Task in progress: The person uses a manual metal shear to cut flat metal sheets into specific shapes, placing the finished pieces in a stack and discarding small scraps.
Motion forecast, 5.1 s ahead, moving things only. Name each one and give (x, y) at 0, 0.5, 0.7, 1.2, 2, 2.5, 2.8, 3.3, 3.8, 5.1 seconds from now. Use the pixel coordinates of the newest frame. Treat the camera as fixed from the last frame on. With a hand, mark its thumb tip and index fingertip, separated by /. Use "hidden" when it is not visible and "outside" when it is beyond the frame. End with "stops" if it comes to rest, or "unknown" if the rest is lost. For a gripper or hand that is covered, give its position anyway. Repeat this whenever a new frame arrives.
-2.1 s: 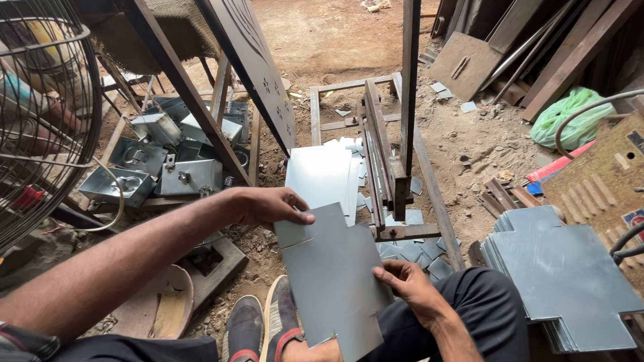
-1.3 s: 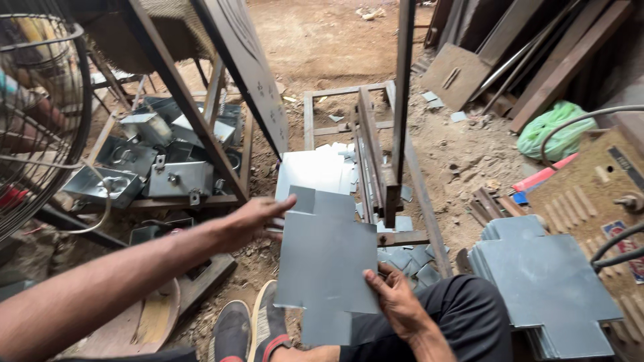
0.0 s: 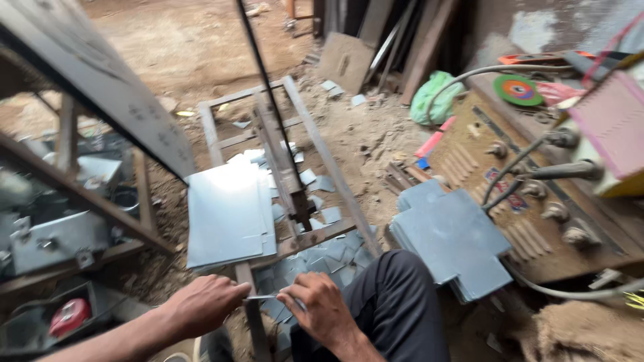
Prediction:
notched cross-shaped metal sheet: (245, 298) (238, 304) (232, 300) (259, 293) (246, 291) (249, 287) (253, 299) (243, 294) (242, 290) (247, 286)
small square metal scrap: (282, 298) (288, 296) (297, 292) (296, 283) (269, 290) (275, 286) (283, 289) (262, 289) (271, 280) (272, 276)
left hand: (238, 302)/(238, 297) (239, 304)/(240, 312) (239, 306)/(241, 310) (243, 292)/(241, 291) (252, 297)/(237, 295) (250, 291)/(238, 292) (250, 294)/(238, 297) (239, 296)/(229, 300) (248, 296)/(232, 299) (248, 292)/(240, 295)
right hand: (279, 300)/(284, 297) (284, 290)/(289, 291) (290, 281)/(298, 293) (288, 284)/(295, 292) (277, 303)/(274, 285) (276, 280)/(282, 286) (282, 276)/(285, 292) (259, 295)/(270, 291) (273, 272)/(275, 281) (274, 274)/(282, 283)

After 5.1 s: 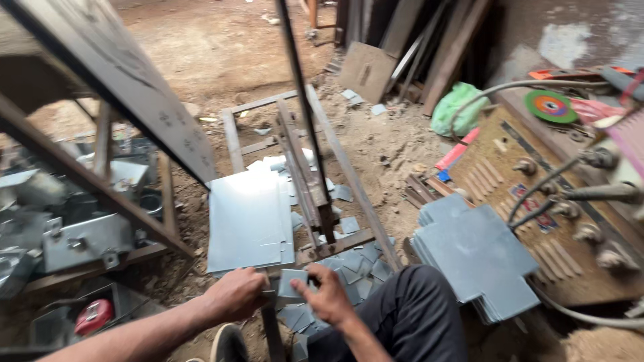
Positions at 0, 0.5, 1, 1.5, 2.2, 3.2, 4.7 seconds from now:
small square metal scrap: (292, 284) (294, 288) (292, 286) (282, 292) (293, 294) (297, 295) hidden
left hand: (268, 299)/(260, 302) (271, 300)/(261, 302) (263, 299)/(255, 305) (261, 302)/(255, 303) (263, 306)/(253, 307) (263, 305)/(256, 308) (254, 304)/(244, 296)
right hand: (294, 282)/(301, 291) (289, 279)/(307, 293) (295, 278)/(298, 297) (282, 300)/(294, 294) (295, 280)/(302, 294) (305, 283)/(307, 302) unknown

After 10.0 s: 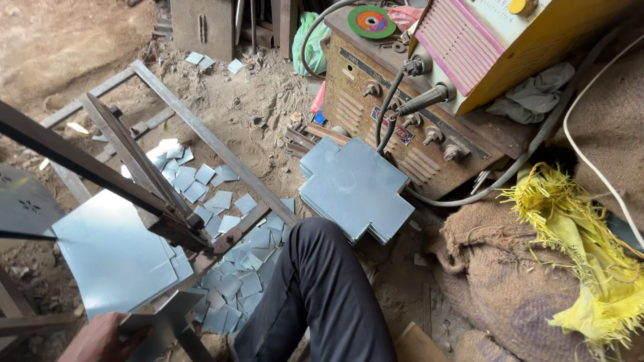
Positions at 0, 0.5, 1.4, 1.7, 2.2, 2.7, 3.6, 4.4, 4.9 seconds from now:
notched cross-shaped metal sheet: (156, 328) (164, 327) (161, 328) (154, 321) (147, 341) outside (320, 256) (360, 185) (359, 185)
left hand: (145, 333)/(142, 323) (153, 331)/(150, 323) (154, 333)/(139, 322) (149, 326)/(129, 320) (147, 335)/(134, 328) (112, 323)/(93, 316) (266, 257)/(267, 263) (311, 196)/(296, 190) (304, 190)/(284, 189)

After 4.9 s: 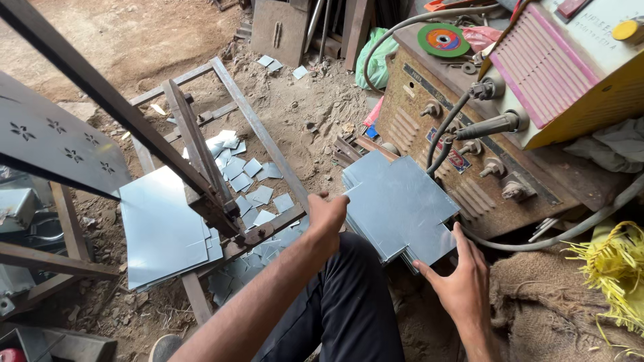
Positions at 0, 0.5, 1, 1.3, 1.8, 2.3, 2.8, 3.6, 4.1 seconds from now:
left hand: (344, 201)/(325, 196) (356, 186)/(347, 191) (325, 229)/(327, 215) (367, 158)/(349, 145) (379, 156)/(367, 165) (336, 191)/(332, 179) (343, 201)/(341, 206) (345, 191)/(346, 198) (364, 190)/(356, 205)
right hand: (415, 263)/(461, 223) (407, 261)/(452, 226) (430, 242)/(475, 236) (465, 246)/(435, 239) (466, 228)/(418, 226) (386, 273)/(387, 266) (390, 255)/(373, 252) (452, 191)/(459, 177) (435, 190)/(436, 199)

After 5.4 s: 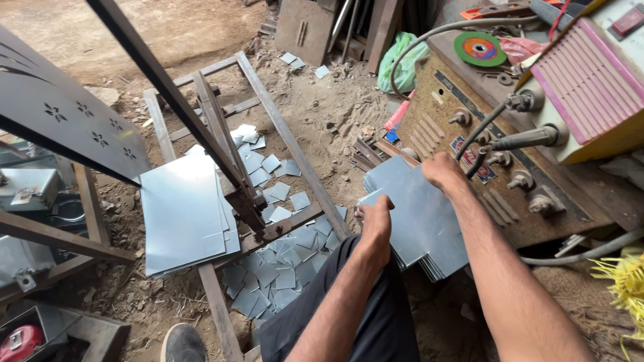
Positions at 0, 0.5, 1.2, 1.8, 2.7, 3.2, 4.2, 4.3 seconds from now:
left hand: (391, 202)/(361, 209) (386, 204)/(368, 207) (386, 211)/(362, 212) (377, 228)/(336, 192) (154, 333)/(165, 330) (196, 318)/(205, 312) (191, 321)/(194, 315) (191, 321)/(193, 315)
right hand: (431, 164)/(437, 163) (430, 169)/(430, 169) (427, 172)/(434, 171) (427, 184)/(408, 167) (267, 276)/(255, 275) (266, 284)/(255, 284) stops

